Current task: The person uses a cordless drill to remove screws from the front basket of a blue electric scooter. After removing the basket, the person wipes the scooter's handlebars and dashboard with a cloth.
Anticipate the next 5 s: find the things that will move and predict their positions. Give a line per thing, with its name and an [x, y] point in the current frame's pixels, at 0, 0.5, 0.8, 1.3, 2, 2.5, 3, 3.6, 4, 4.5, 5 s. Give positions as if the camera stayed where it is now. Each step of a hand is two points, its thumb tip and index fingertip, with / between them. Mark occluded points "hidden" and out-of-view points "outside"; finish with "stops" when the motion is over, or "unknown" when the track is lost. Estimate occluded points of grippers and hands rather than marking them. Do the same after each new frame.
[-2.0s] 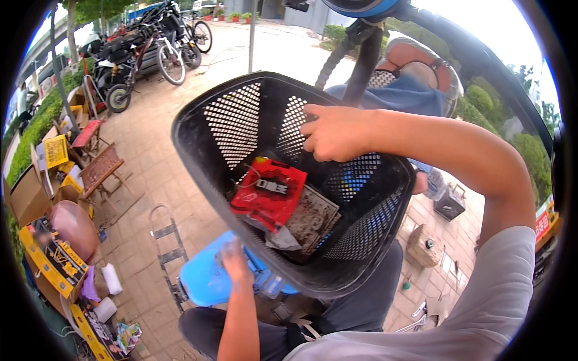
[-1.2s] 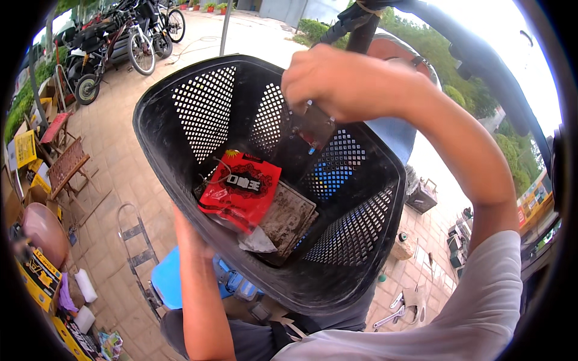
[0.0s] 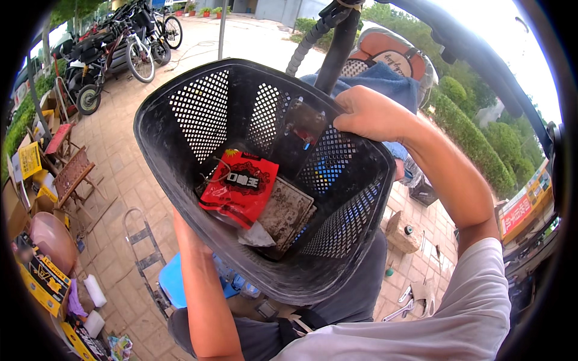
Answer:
blue cordless drill with long bit: [235, 280] [235, 280] [209, 282] [208, 292] hidden [106, 283] [139, 234] [143, 231] [167, 245] [166, 245] [158, 237]
black plastic scooter basket: [266, 179] [283, 176] [263, 157] [271, 150] [247, 164] [248, 165] [252, 171] stops
right hand: [341, 121]/[345, 122] [343, 114]/[345, 116] [337, 119]/[335, 120] [344, 118]/[341, 121] [324, 116]/[322, 116] [328, 115]/[329, 118] [330, 118]/[331, 117] [332, 118]/[334, 119] stops

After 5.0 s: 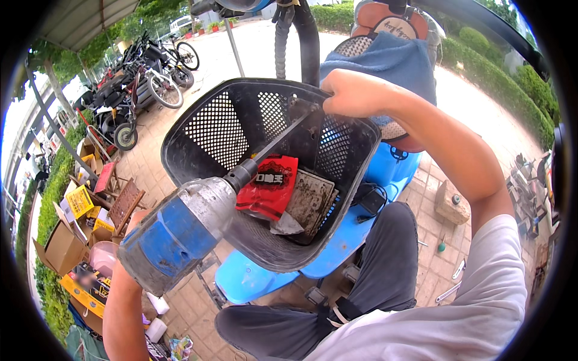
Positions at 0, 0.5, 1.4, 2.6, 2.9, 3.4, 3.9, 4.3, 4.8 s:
blue cordless drill with long bit: [179, 230] [174, 227] [151, 225] [158, 212] [152, 210] [164, 217] [165, 235] [163, 220] [165, 222]
left hand: [181, 241]/[175, 227] [184, 236]/[176, 213] [171, 251]/[154, 225] [172, 237]/[160, 212] [164, 234]/[157, 212] [191, 241]/[189, 219] [192, 255]/[173, 231] [189, 243]/[177, 220] [194, 245]/[182, 224]

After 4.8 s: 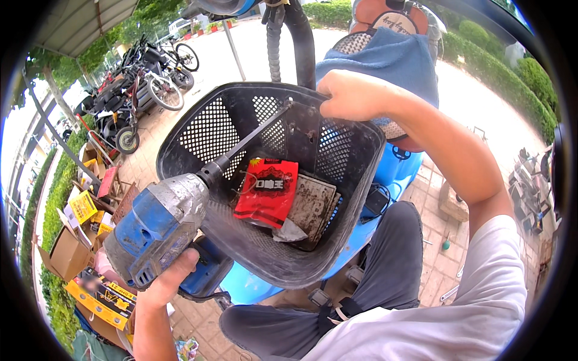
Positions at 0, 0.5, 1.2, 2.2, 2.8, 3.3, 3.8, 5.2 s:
blue cordless drill with long bit: [164, 233] [154, 219] [150, 213] [148, 208] [149, 221] [154, 212] [154, 215] [155, 221]
left hand: [194, 255]/[181, 233] [153, 212]/[155, 194] [156, 212]/[155, 189] [165, 233]/[154, 206] [165, 248]/[155, 223] [165, 242]/[161, 219] [166, 247]/[158, 220] [151, 232]/[146, 208]

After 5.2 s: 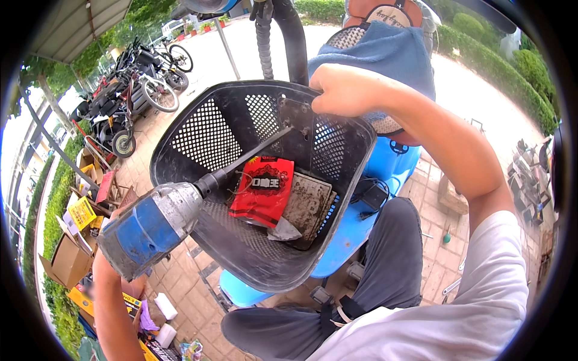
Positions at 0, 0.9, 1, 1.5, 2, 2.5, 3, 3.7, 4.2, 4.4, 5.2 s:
blue cordless drill with long bit: [152, 226] [146, 222] [146, 222] [146, 226] [153, 232] [153, 226] [171, 239] [165, 234] [146, 221] [157, 221] [154, 219]
left hand: [148, 236]/[142, 213] [144, 234]/[140, 212] [143, 234]/[140, 213] [144, 234]/[141, 213] [145, 237]/[141, 217] [173, 251]/[168, 229] [200, 265]/[200, 256] [190, 256]/[188, 234] [156, 236]/[152, 210] [151, 218]/[153, 194] [155, 220]/[157, 201]

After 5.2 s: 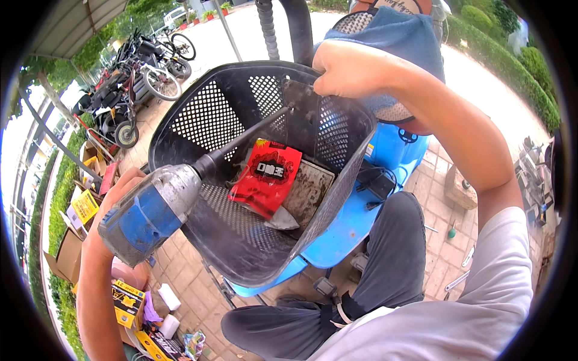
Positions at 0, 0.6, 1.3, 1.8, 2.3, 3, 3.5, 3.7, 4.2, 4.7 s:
blue cordless drill with long bit: [152, 211] [152, 211] [153, 209] [155, 208] [113, 278] [177, 300] [187, 269] [185, 270] [187, 270] [195, 279]
left hand: [153, 212]/[154, 192] [156, 213]/[153, 194] [159, 208]/[158, 190] [162, 218]/[159, 191] [126, 292]/[121, 264] [176, 317]/[198, 282] [181, 270]/[215, 255] [177, 274]/[215, 258] [182, 278]/[214, 260] [184, 274]/[226, 268]
right hand: [323, 91]/[329, 90] [324, 89]/[330, 89] [326, 88]/[332, 88] [325, 89]/[331, 89] [328, 51]/[328, 46] [408, 81]/[402, 63] [343, 89]/[325, 77] stops

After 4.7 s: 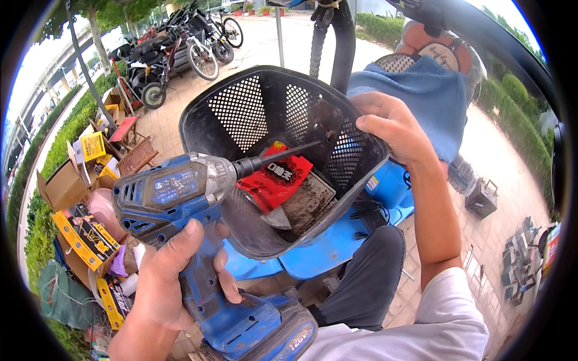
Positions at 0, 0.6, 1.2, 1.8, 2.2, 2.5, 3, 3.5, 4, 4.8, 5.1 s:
blue cordless drill with long bit: [191, 230] [181, 247] [135, 196] [129, 229] [175, 256] [177, 240] [191, 233] [184, 232] [184, 228] [187, 236] [191, 238]
black plastic scooter basket: [284, 160] [282, 158] [265, 151] [283, 171] [292, 192] [290, 192] [291, 198] [292, 196] [290, 193] stops
left hand: [187, 219]/[219, 232] [158, 243]/[194, 237] [111, 198]/[151, 189] [115, 219]/[149, 229] [172, 244]/[197, 248] [174, 229]/[197, 238] [189, 224]/[214, 233] [179, 224]/[207, 232] [183, 220]/[210, 230] [190, 223]/[213, 234] [193, 224]/[215, 235]
right hand: [365, 121]/[350, 105] [366, 119]/[352, 104] [278, 287]/[258, 216] [244, 289]/[239, 246] [247, 305]/[241, 265] [251, 300]/[232, 263] [267, 283]/[231, 279] [260, 277]/[230, 268] [259, 277]/[235, 270] [248, 281]/[247, 276] [236, 278]/[242, 274]

